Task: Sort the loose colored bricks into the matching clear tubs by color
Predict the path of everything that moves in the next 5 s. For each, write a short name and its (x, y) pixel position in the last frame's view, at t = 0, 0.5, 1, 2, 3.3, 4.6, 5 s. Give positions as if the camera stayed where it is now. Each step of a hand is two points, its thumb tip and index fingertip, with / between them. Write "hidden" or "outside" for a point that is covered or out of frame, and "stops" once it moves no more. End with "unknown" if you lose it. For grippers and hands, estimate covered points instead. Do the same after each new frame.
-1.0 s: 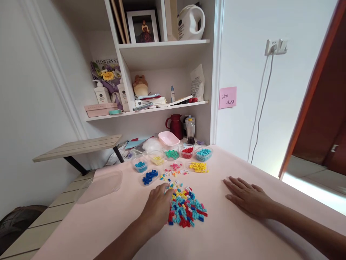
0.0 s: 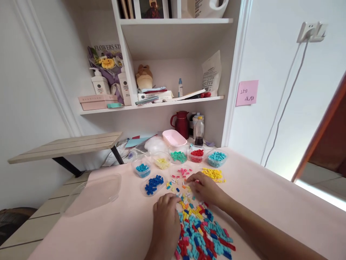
small green brick: hidden hidden (188, 189) (172, 157) hidden hidden hidden
left hand: (172, 210)/(182, 201) (172, 209)/(183, 202) (172, 209)/(183, 202) (171, 211)/(182, 205) (163, 205)/(173, 202) (160, 204)/(168, 201) (156, 204)/(162, 200)
right hand: (194, 183)/(187, 183) (193, 191)/(187, 189) (191, 191)/(189, 191) (168, 153)/(168, 155) (174, 192)/(174, 189) (176, 193)/(170, 189) (177, 197)/(172, 196)

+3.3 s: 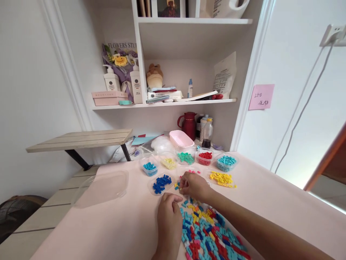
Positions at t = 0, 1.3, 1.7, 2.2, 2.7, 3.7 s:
small pink brick: hidden hidden hidden hidden (175, 192) (192, 178)
left hand: (173, 204)/(183, 203) (169, 203)/(177, 201) (165, 202)/(172, 199) (165, 202)/(173, 200) (166, 202)/(174, 200) (169, 203)/(177, 202)
right hand: (183, 192)/(182, 190) (185, 193)/(178, 189) (185, 197)/(181, 196) (181, 189)/(177, 190) (180, 194)/(175, 193) (196, 177)/(193, 180)

